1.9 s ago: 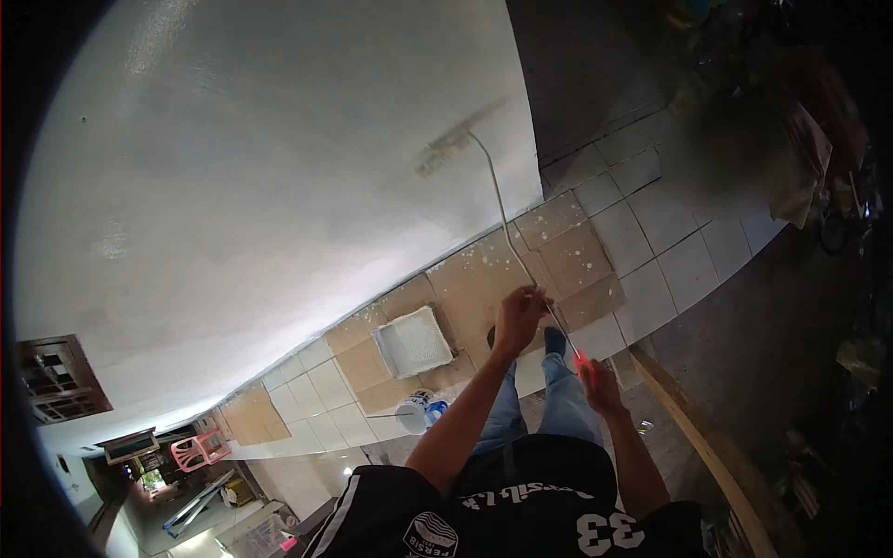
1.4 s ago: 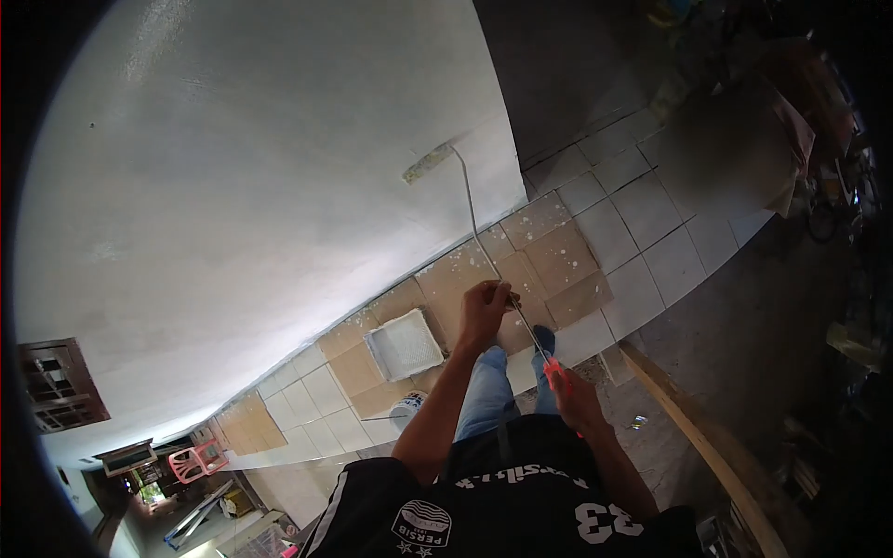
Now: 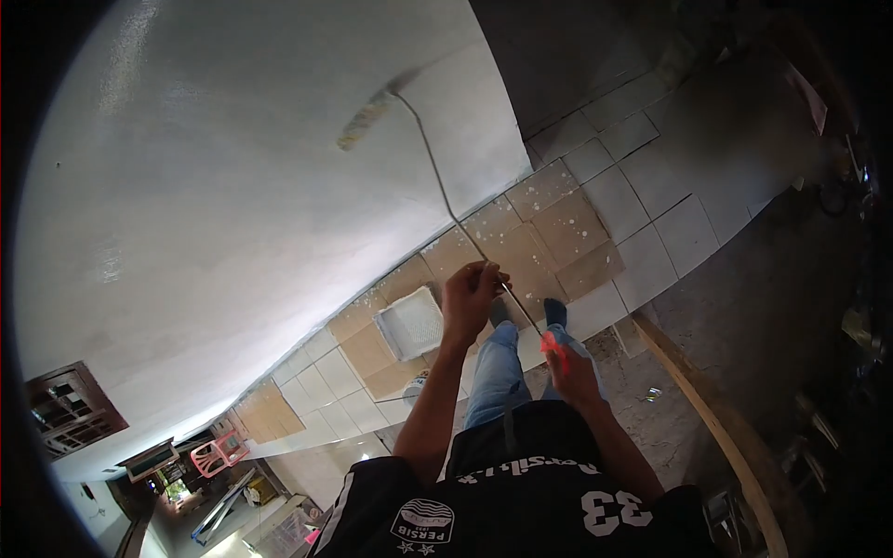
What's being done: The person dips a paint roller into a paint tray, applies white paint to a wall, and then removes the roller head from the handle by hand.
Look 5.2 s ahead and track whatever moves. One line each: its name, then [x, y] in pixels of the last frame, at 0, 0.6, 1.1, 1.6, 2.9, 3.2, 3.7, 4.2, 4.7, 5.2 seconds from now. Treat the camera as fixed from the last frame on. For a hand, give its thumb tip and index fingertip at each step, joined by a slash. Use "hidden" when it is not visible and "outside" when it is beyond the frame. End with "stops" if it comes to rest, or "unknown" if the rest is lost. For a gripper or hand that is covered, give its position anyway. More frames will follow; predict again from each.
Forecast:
long paint roller with orange handle: [452, 216] [447, 222] [484, 224] [414, 212] [320, 176] [265, 87] [459, 213] [492, 215] [493, 210] [513, 207]
left hand: [492, 267]/[498, 269] [490, 284]/[495, 285] [517, 264]/[521, 268] [469, 269]/[474, 267] [355, 280]/[368, 270] [322, 215]/[341, 205] [497, 272]/[500, 273] [523, 260]/[523, 262] [527, 256]/[530, 261] [542, 246]/[546, 254]
right hand: [549, 354]/[555, 359] [554, 398]/[558, 403] [562, 353]/[567, 356] [535, 348]/[537, 344] [465, 358]/[462, 352] [455, 333]/[450, 322] [550, 347]/[550, 350] [556, 335]/[555, 338] [566, 339]/[569, 341] [584, 324]/[583, 326]

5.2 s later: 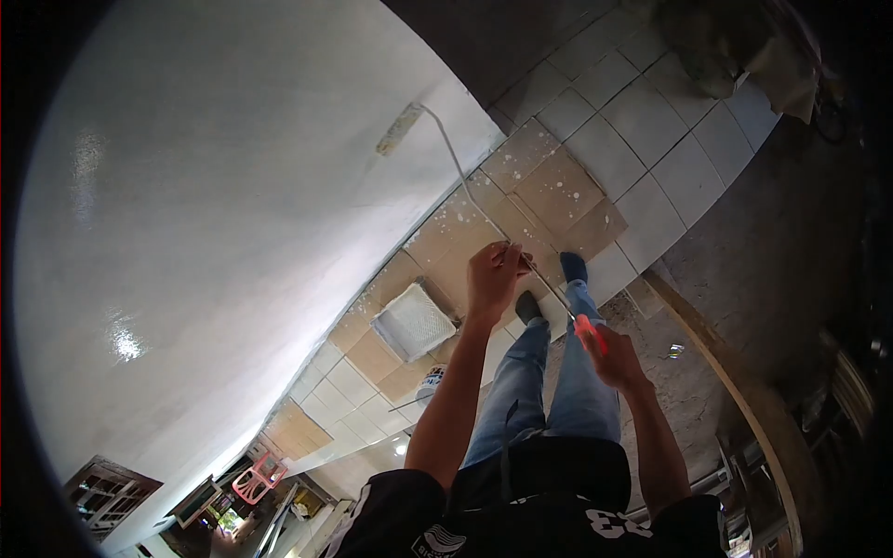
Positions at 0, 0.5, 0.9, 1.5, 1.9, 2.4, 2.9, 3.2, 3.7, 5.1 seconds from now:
long paint roller with orange handle: [472, 201] [477, 181] [471, 171] [502, 172] [491, 165] [494, 151] [517, 167] [492, 157] [501, 181] [440, 237]
left hand: [517, 245]/[524, 253] [528, 231]/[533, 236] [540, 238]/[546, 239] [555, 215]/[558, 222] [547, 206]/[550, 211] [564, 210]/[568, 217] [559, 202]/[563, 209] [557, 213]/[561, 219] [545, 221]/[549, 229] [473, 279]/[478, 279]
right hand: [584, 334]/[585, 332] [590, 316]/[590, 321] [618, 349]/[623, 351] [623, 301]/[624, 304] [610, 298]/[611, 296] [638, 319]/[637, 315] [619, 282]/[619, 288] [627, 308]/[628, 312] [604, 297]/[603, 299] [532, 340]/[541, 343]

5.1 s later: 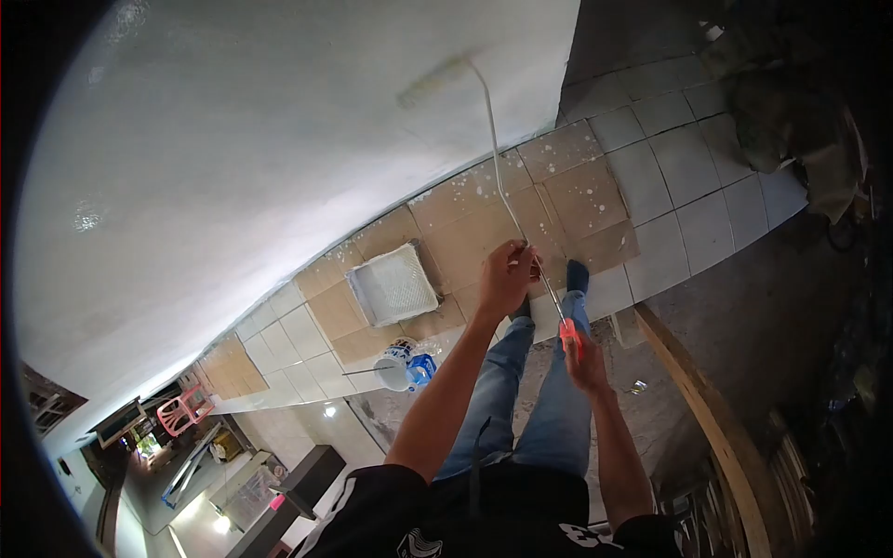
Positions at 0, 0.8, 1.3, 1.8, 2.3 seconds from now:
long paint roller with orange handle: [501, 193] [480, 199] [448, 221] [464, 229] [426, 226]
left hand: [533, 250]/[535, 252] [512, 259]/[514, 261] [485, 287]/[490, 290] [482, 265]/[487, 271] [451, 273]/[459, 273]
right hand: [567, 336]/[567, 342] [549, 347]/[550, 354] [528, 391]/[535, 397] [511, 345]/[513, 362] [462, 389]/[469, 397]

